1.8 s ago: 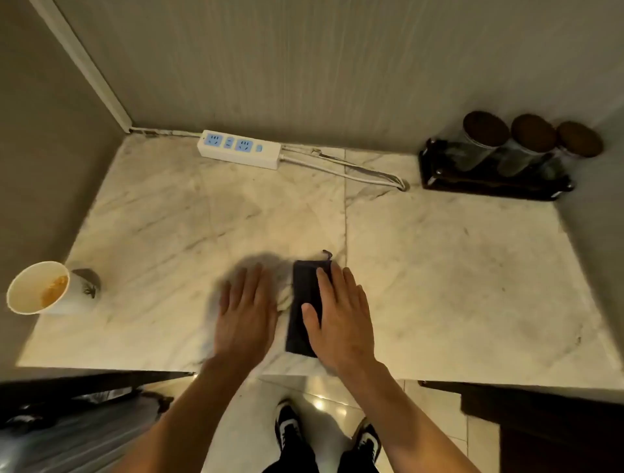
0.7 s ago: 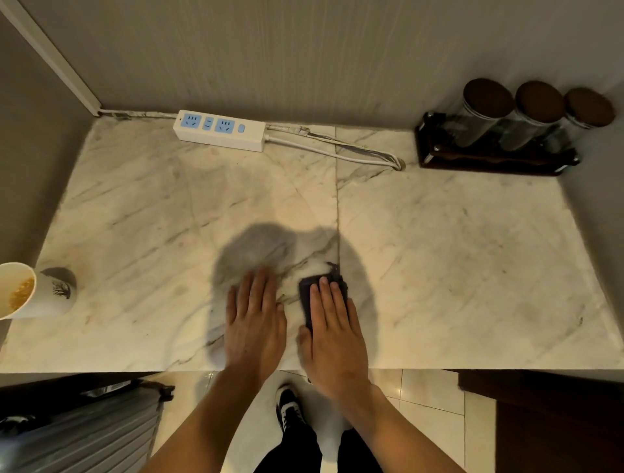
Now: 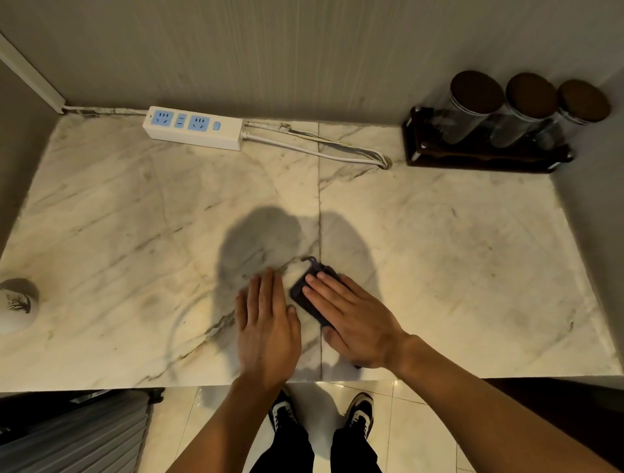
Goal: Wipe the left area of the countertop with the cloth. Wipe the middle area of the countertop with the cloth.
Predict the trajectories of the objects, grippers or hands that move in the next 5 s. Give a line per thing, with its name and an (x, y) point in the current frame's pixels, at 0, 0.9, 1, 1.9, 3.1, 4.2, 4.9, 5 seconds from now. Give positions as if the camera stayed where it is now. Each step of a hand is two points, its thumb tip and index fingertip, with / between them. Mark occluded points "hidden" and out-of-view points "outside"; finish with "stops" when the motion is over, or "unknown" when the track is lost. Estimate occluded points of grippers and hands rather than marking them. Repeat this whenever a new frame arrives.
dark folded cloth: (331, 311) (348, 210) (347, 204) (375, 219) (385, 328) (402, 300) (408, 234) (408, 224)
left hand: (288, 306)/(271, 277) (308, 293)/(287, 264) (308, 294)/(288, 264) (309, 293)/(288, 264) (335, 290)/(315, 257) (343, 283)/(323, 259) stops
right hand: (324, 324)/(309, 285) (330, 213)/(333, 177) (331, 206)/(334, 172) (363, 210)/(395, 193) (364, 324)/(387, 287) (395, 314)/(379, 275) (395, 241)/(386, 205) (394, 230)/(388, 195)

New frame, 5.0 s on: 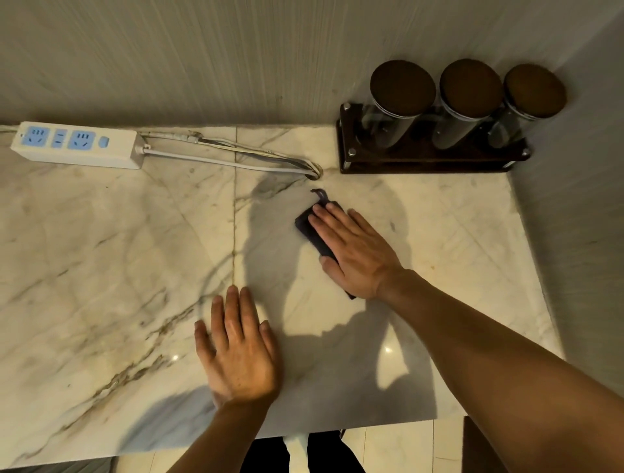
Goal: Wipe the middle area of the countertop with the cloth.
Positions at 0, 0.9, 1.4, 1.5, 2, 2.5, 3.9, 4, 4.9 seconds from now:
dark folded cloth: (337, 246) (361, 229) (368, 280) (369, 292) (369, 343) (377, 372) (400, 323) (398, 312) (389, 226)
left hand: (260, 323)/(237, 292) (262, 325)/(240, 294) (261, 327)/(241, 294) (261, 325)/(241, 293) (273, 330)/(253, 296) (300, 335)/(285, 299) (336, 313)/(313, 281) stops
right hand: (322, 254)/(314, 213) (343, 222)/(374, 196) (352, 270)/(386, 246) (353, 284)/(388, 259) (349, 332)/(387, 304) (357, 371)/(377, 325) (387, 331)/(375, 288) (386, 321)/(374, 279) (373, 227)/(373, 189)

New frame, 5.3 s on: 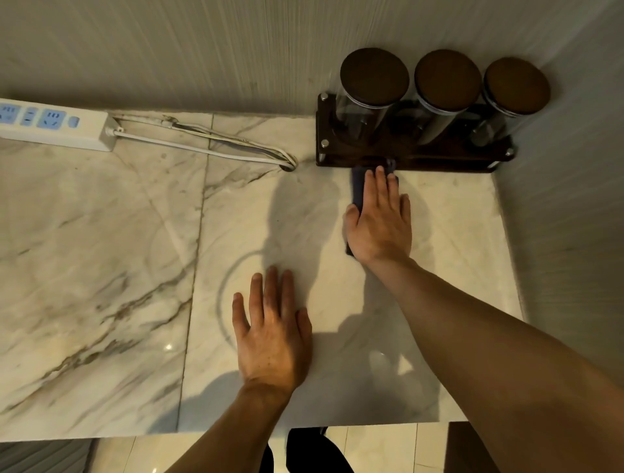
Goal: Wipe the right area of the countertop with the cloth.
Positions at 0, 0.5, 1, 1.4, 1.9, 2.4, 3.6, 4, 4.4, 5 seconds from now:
dark folded cloth: (372, 210) (387, 229) (392, 274) (393, 312) (397, 359) (419, 379) (434, 276) (433, 233) (443, 212) (466, 232)
left hand: (297, 309)/(280, 277) (297, 308)/(281, 276) (301, 309)/(281, 274) (301, 309)/(282, 274) (314, 312)/(302, 280) (354, 313)/(334, 278) stops
right hand: (355, 202)/(375, 170) (373, 219)/(408, 196) (381, 265)/(419, 243) (380, 302)/(421, 282) (379, 346)/(419, 319) (400, 381)/(406, 332) (417, 284)/(409, 239) (416, 235)/(419, 195) (429, 205)/(445, 172) (461, 222)/(497, 204)

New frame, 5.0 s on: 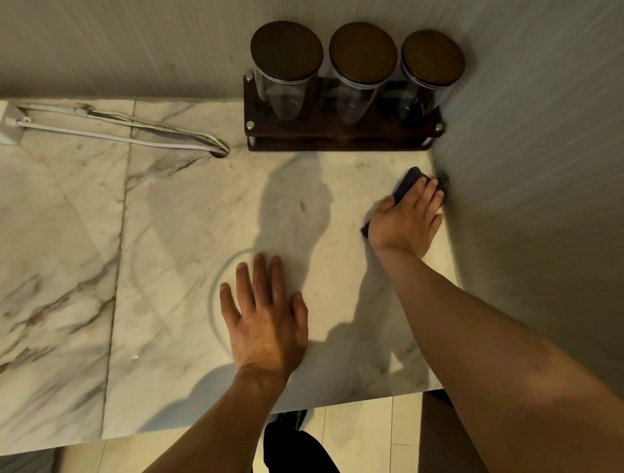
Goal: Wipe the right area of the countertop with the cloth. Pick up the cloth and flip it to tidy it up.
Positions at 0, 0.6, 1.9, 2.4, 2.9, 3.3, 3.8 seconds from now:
dark folded cloth: (402, 210) (413, 264) (405, 400) outside outside (40, 418) (52, 365)
left hand: (293, 296)/(269, 264) (293, 296)/(268, 264) (294, 375)/(272, 324) (291, 453)/(297, 461) (84, 437)/(106, 435) outside (21, 408)/(9, 412)
right hand: (396, 200)/(429, 180) (405, 255)/(443, 237) (429, 401)/(459, 396) outside outside/(169, 471) (91, 395)/(93, 375) (70, 317)/(57, 293)

